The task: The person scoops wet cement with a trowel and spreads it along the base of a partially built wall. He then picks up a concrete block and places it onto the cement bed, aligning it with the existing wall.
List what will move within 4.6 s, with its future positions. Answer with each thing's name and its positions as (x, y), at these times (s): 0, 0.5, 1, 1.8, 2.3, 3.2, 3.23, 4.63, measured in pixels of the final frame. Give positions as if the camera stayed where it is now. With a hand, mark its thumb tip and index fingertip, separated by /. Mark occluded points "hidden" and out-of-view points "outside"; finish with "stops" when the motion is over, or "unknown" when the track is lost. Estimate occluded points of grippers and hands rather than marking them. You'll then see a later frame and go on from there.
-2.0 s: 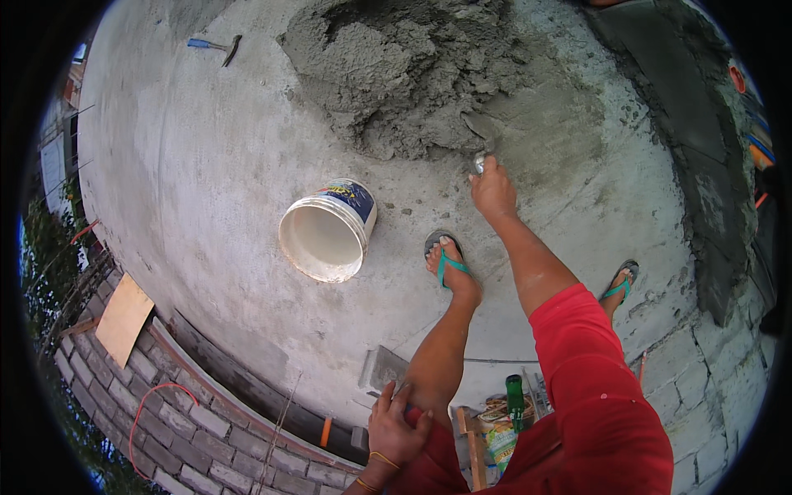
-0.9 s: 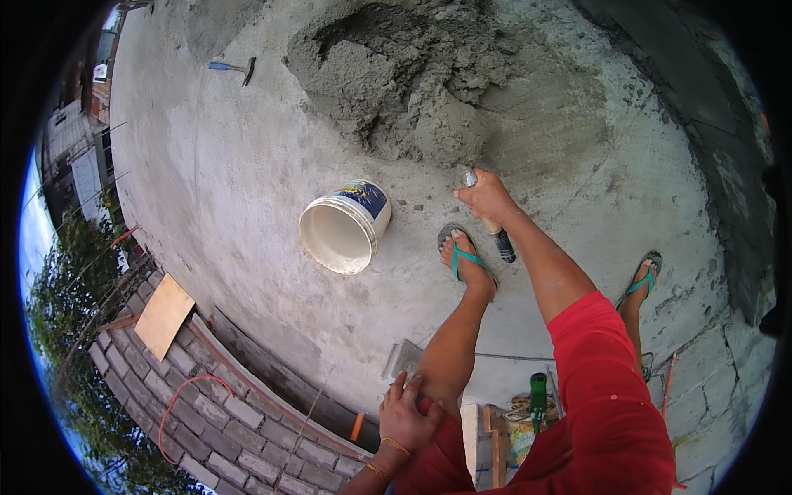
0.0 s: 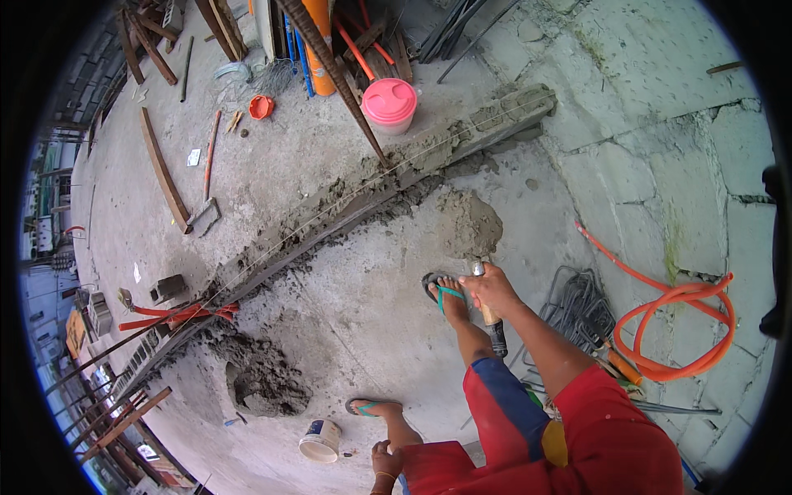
wooden-handled trowel: (478, 269) (449, 156) (472, 217) (486, 177) (528, 164) (365, 365) (360, 373) (291, 354)
left hand: (401, 448)/(388, 440) (380, 452)/(369, 447) (380, 437)/(374, 432) (370, 432)/(365, 430) (372, 428)/(367, 423) (356, 467)/(342, 460) (356, 467)/(343, 461) (368, 461)/(363, 459)
right hand: (460, 278)/(470, 281) (436, 144)/(444, 155) (458, 238)/(469, 222) (488, 189)/(490, 178) (522, 176)/(521, 170) (369, 382)/(372, 369) (364, 386)/(365, 373) (292, 355)/(290, 348)

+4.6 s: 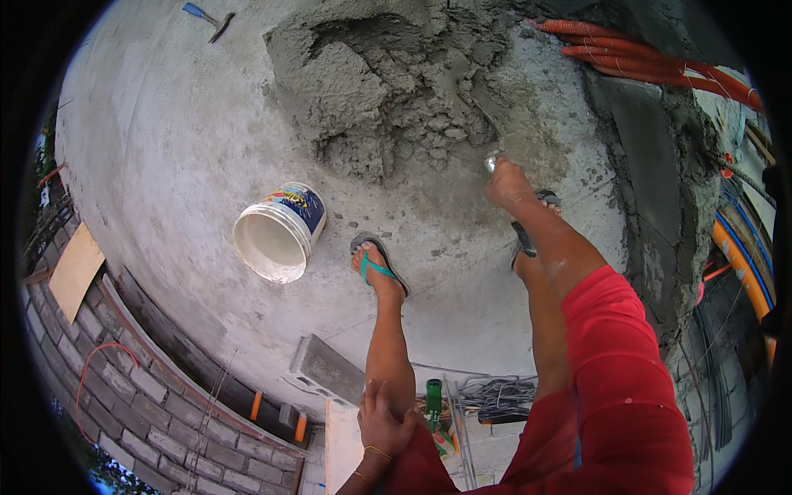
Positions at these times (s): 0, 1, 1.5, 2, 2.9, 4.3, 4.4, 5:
wooden-handled trowel: (493, 161) (447, 201) (438, 185) (445, 221) (443, 251) (644, 391) (654, 379) (656, 366)
left hand: (412, 411)/(384, 385) (382, 415)/(363, 389) (382, 415)/(365, 390) (382, 413)/(366, 389) (408, 402)/(383, 381) (580, 464)/(566, 439) (574, 469)/(559, 446) (583, 454)/(574, 432)
right hand: (501, 172)/(505, 160) (435, 219)/(440, 216) (424, 195)/(441, 189) (437, 220)/(440, 234) (420, 277)/(435, 267) (652, 385)/(646, 384) (660, 374)/(655, 373) (662, 363)/(655, 362)

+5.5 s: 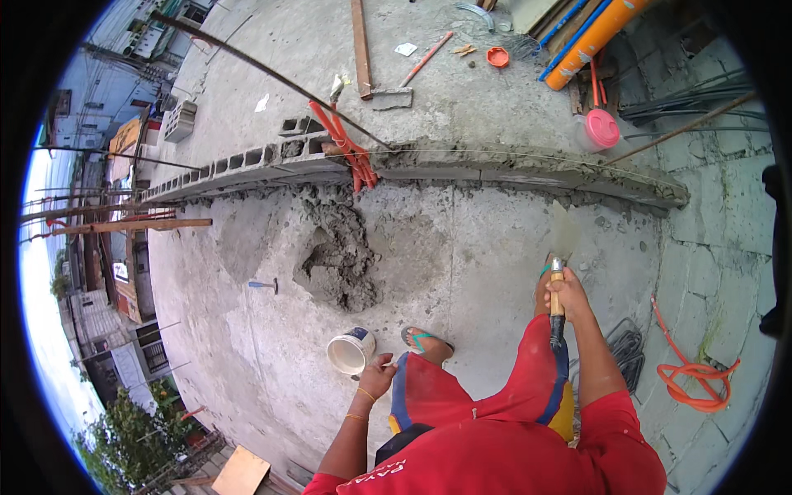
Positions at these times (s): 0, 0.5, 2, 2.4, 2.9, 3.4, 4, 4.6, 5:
wooden-handled trowel: (558, 264) (372, 248) (400, 228) (443, 274) (432, 299) (385, 280) (374, 277) (379, 273) (362, 286)
left hand: (394, 364)/(389, 356) (398, 376)/(389, 370) (440, 372)/(427, 377) (432, 385)/(419, 385) (421, 392)/(411, 392) (415, 396)/(406, 395) (414, 392)/(407, 392) (412, 388)/(405, 389) (400, 376)/(388, 376)
right hand: (549, 283)/(552, 275) (383, 251)/(382, 242) (406, 240)/(407, 234) (440, 283)/(441, 278) (429, 308)/(432, 302) (382, 290)/(385, 287) (370, 281)/(380, 287) (379, 285)/(382, 283) (363, 302)/(366, 295)

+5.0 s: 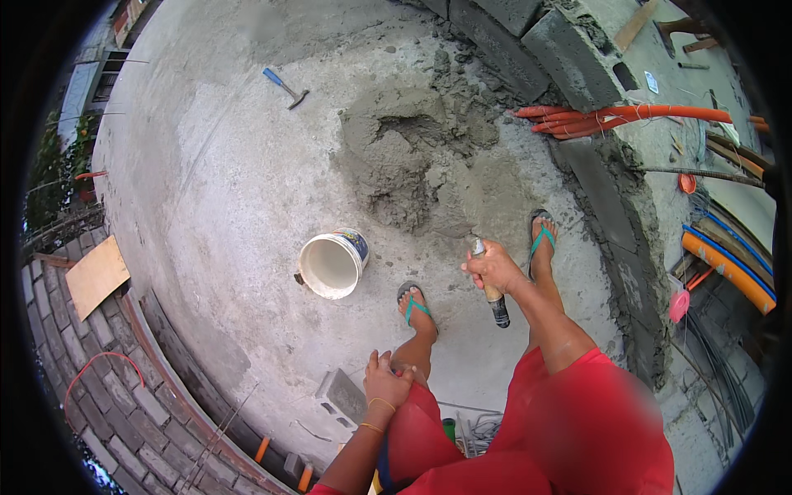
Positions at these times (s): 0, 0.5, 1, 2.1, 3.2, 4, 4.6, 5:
wooden-handled trowel: (478, 247) (510, 365) (519, 407) (627, 355) (602, 340) (578, 411) (500, 265) (388, 200)
left hand: (409, 370)/(386, 353) (330, 373)/(322, 370) (534, 412)/(528, 404) (620, 405)/(627, 385) (610, 414)/(619, 393) (541, 412)/(530, 392) (335, 438)/(329, 429) (312, 434)/(316, 429)
right hand: (462, 267)/(471, 262) (543, 464)/(548, 456) (569, 474)/(567, 473) (667, 396)/(668, 390) (650, 399)/(650, 389) (601, 449)/(603, 443) (535, 385)/(529, 372) (489, 404)/(488, 402)

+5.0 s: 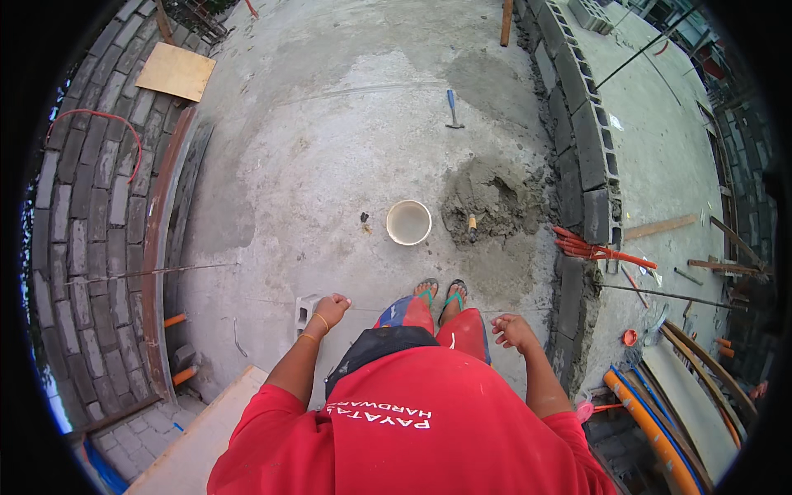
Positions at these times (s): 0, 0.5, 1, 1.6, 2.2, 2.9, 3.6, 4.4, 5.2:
three-hole concrete block: (307, 316) (307, 316) (307, 316) (307, 316) (307, 316) (299, 325) (295, 331) (326, 385) (458, 463)
left hand: (348, 302)/(346, 304) (379, 378)/(373, 383) (320, 382)/(324, 386) (275, 337)/(280, 339) (281, 366)/(283, 364) (308, 300)/(307, 313) (290, 340)/(293, 345) (306, 411)/(298, 410) (448, 471)/(442, 460)
right hand: (498, 323)/(494, 326) (535, 296)/(532, 299) (452, 308)/(455, 310) (445, 376)/(446, 375) (459, 380)/(459, 381) (426, 429)/(428, 430) (415, 413)/(418, 414) (361, 387)/(350, 384) (461, 485)/(456, 470)

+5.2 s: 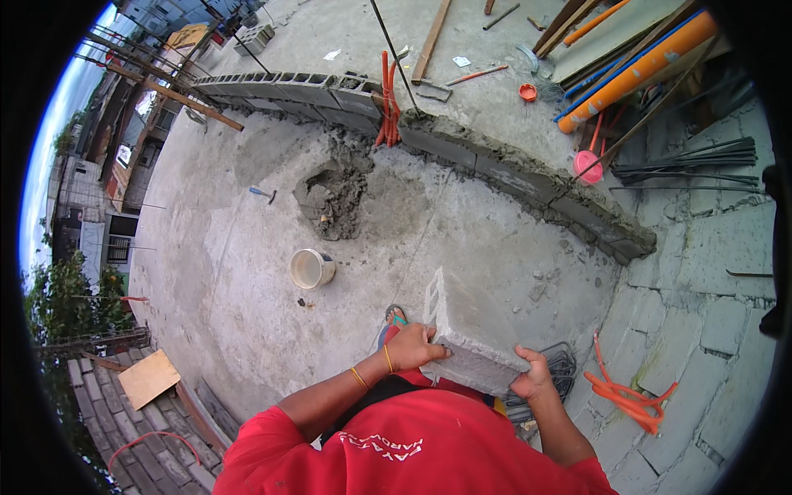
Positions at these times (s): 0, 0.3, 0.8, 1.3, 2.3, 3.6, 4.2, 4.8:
three-hole concrete block: (476, 334) (467, 321) (410, 251) (422, 204) (442, 208) (419, 194) hidden hidden
left hand: (448, 351)/(438, 350) (446, 328)/(444, 328) (373, 292)/(380, 278) (300, 337)/(302, 337) (334, 352)/(334, 351) (321, 321)/(319, 328) (311, 254)/(315, 265) (320, 219)/(323, 232)
right hand: (518, 347)/(501, 342) (513, 343)/(497, 338) (455, 274)/(459, 278) (448, 232)/(456, 222) (469, 236)/(466, 230) (448, 188)/(456, 186) (344, 62)/(352, 63) (356, 77)/(367, 78)

